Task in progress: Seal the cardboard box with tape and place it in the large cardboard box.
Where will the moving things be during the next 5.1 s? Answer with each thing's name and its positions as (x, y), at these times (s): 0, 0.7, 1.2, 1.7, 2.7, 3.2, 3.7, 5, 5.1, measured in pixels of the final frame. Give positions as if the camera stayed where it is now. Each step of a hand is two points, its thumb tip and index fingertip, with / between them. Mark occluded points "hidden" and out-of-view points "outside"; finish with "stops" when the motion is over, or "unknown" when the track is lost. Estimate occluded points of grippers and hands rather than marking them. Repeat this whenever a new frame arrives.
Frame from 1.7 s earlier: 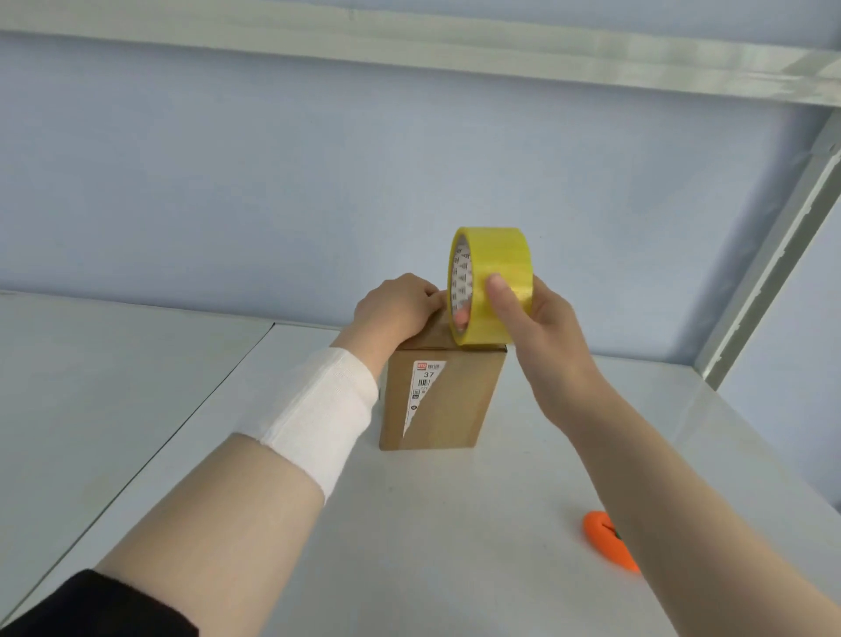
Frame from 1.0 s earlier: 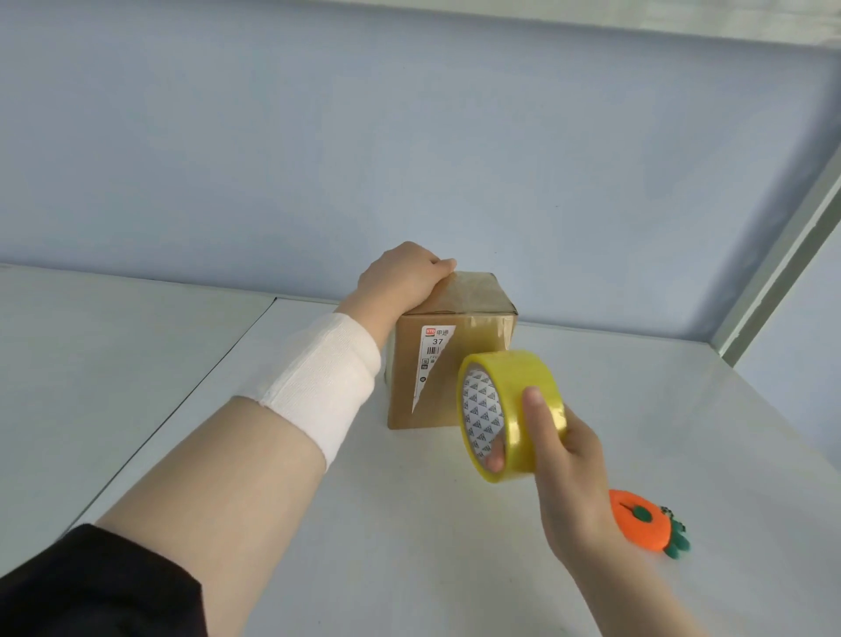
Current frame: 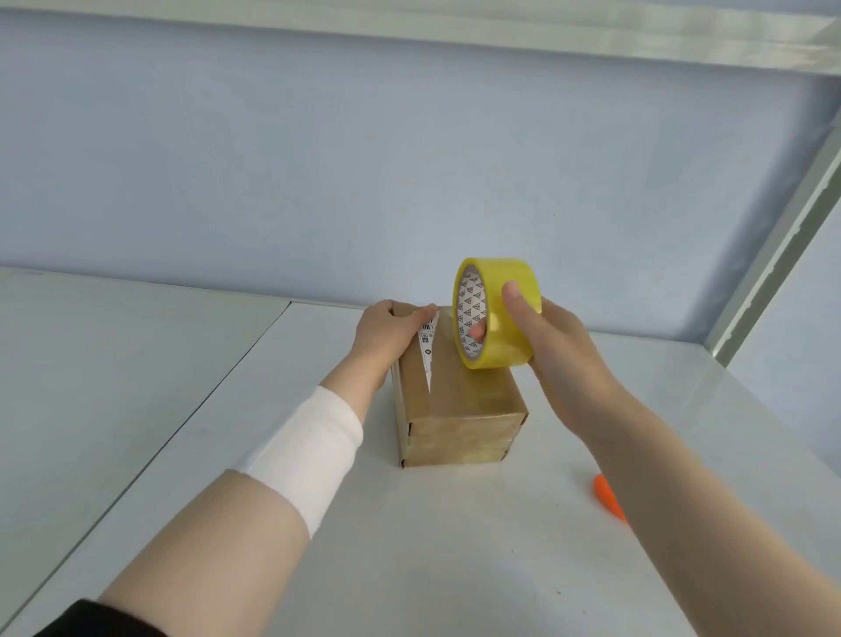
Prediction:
small cardboard box: (456, 391) (457, 401) (458, 390) (484, 414) (467, 423) (464, 417) (458, 396) (453, 405) (451, 402)
yellow tape roll: (495, 313) (517, 351) (541, 472) (596, 341) (566, 338) (589, 478) (500, 291) (545, 445) (535, 480)
left hand: (436, 305)/(424, 318) (435, 322)/(423, 332) (433, 319)/(420, 312) (499, 339)/(505, 357) (473, 310)/(471, 343) (477, 306)/(486, 292) (443, 301)/(440, 308) (438, 324)/(433, 338) (436, 323)/(431, 336)
right hand: (501, 282)/(473, 311) (519, 339)/(499, 367) (536, 440)/(527, 464) (616, 238)/(558, 308) (577, 318)/(531, 357) (601, 460)/(574, 496) (520, 242)/(492, 285) (547, 369)/(537, 431) (535, 410)/(523, 467)

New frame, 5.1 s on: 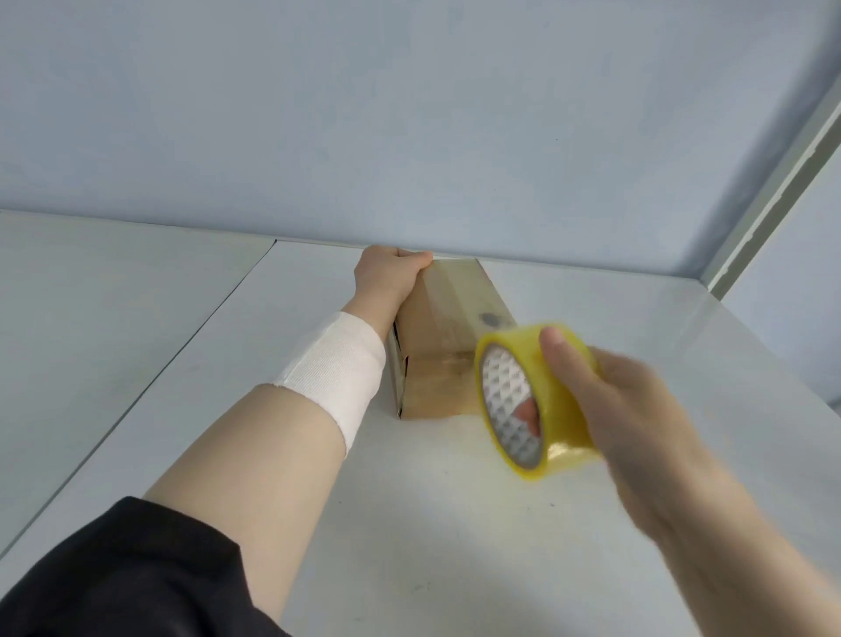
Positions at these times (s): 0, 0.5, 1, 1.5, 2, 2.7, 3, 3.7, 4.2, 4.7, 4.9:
small cardboard box: (447, 339) (441, 318) (448, 312) (458, 303) stops
yellow tape roll: (536, 401) (509, 396) (510, 422) (506, 420) (486, 405) (499, 407) (499, 406) (498, 401) (499, 406) (516, 441) (478, 404)
orange carrot-shaped cutter: (621, 425) (621, 425) (621, 425) (621, 425) (604, 417) (555, 317) (508, 309) (489, 313) (554, 312) (521, 288) (500, 277)
left hand: (431, 255)/(426, 269) (529, 306)/(512, 270) (514, 294)/(503, 260) (487, 314)/(463, 338) (489, 327)/(490, 340) (483, 326)/(486, 342) (482, 332)/(486, 340) (475, 334)/(480, 342) (481, 329)/(488, 342) (512, 348)/(522, 360) (475, 321)/(485, 333)
right hand: (539, 330)/(523, 390) (512, 343)/(494, 376) (511, 349)/(484, 390) (511, 343)/(471, 381) (605, 401)/(609, 390) (520, 328)/(537, 315) (482, 329)/(489, 306) (469, 337)/(478, 314) (533, 336)/(540, 320) (499, 286)/(514, 283) (482, 269)/(486, 273)

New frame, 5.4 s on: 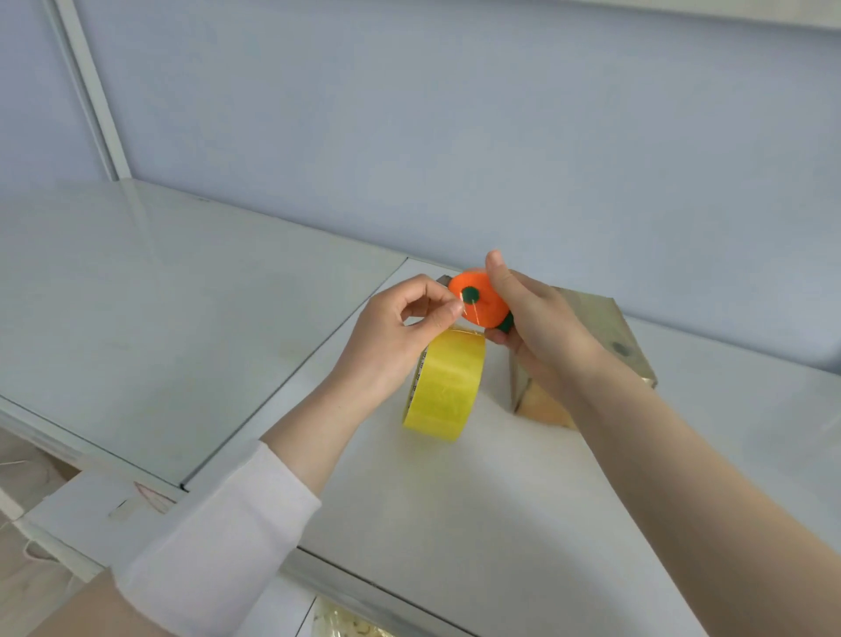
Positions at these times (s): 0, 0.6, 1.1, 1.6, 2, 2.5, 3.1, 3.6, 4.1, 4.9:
small cardboard box: (585, 355) (585, 355) (585, 355) (675, 444) (669, 452) (683, 453) (664, 455) stops
yellow tape roll: (444, 384) (414, 371) (426, 319) stops
orange carrot-shaped cutter: (480, 299) (445, 288) (456, 319) stops
left hand: (463, 304)/(462, 313) (428, 303)/(404, 280) (447, 280)/(438, 251) (646, 372)/(636, 351) (667, 357)/(675, 345) (609, 350)/(665, 393) (679, 369)/(661, 337) (688, 375)/(670, 352) (681, 350)/(640, 364) (680, 360)/(649, 358)
right hand: (482, 250)/(453, 287) (418, 284)/(428, 267) (480, 316)/(527, 284) (728, 456)/(690, 408) (712, 398)/(693, 354) (758, 417)/(707, 416) (703, 393)/(692, 350) (704, 396)/(698, 359) (700, 361)/(690, 393) (699, 373)/(694, 351)

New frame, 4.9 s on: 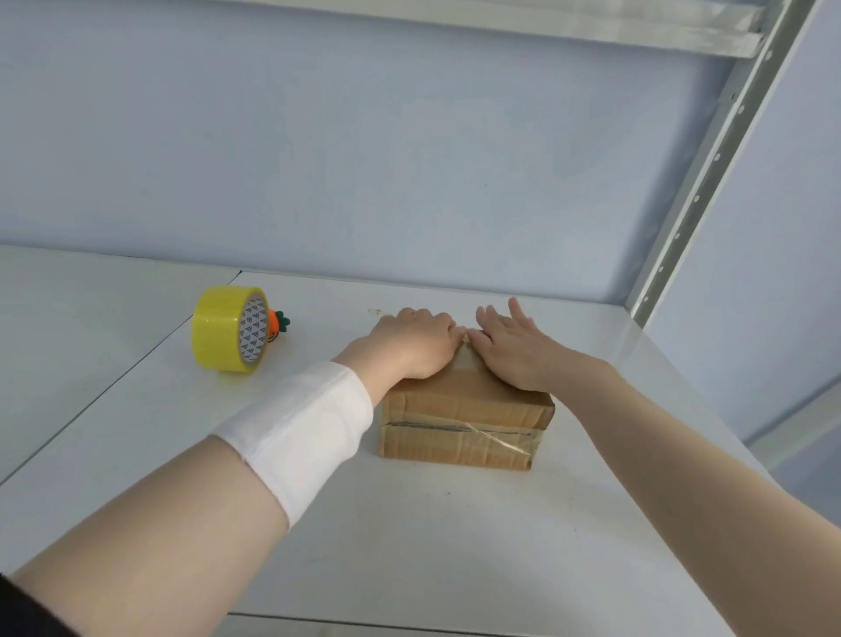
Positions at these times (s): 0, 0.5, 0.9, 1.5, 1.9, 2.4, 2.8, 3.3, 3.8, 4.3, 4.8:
small cardboard box: (465, 401) (465, 402) (472, 359) (457, 387) (460, 383) (450, 378) (450, 378) (444, 358) (437, 370) (447, 378) (767, 609)
left hand: (456, 318)/(445, 322) (461, 332)/(445, 304) (445, 317)/(432, 286) (467, 326)/(470, 297) (467, 313)/(458, 272) (418, 399)/(373, 311) (407, 329)/(408, 320) (418, 350)/(422, 313) (445, 314)/(447, 284) (437, 395)/(461, 299) outside/(827, 456)
right hand: (472, 325)/(479, 308) (472, 341)/(474, 311) (519, 358)/(510, 326) (471, 332)/(471, 295) (483, 323)/(490, 288) (504, 417)/(511, 351) (505, 338)/(489, 335) (530, 338)/(523, 301) (441, 331)/(446, 292) (465, 381)/(498, 289) outside

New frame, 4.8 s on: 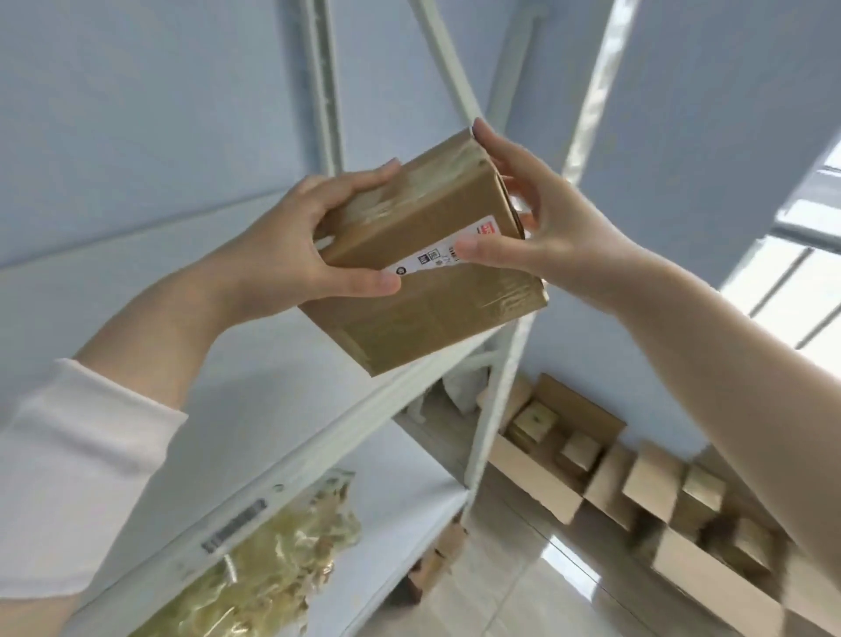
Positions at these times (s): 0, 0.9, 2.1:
small cardboard box: (423, 252) (774, 410) (643, 404)
left hand: (395, 285)/(409, 155) (768, 396)/(740, 393) (633, 396)/(619, 401)
right hand: (441, 246)/(467, 129) (826, 435)/(823, 405) (655, 410)/(651, 422)

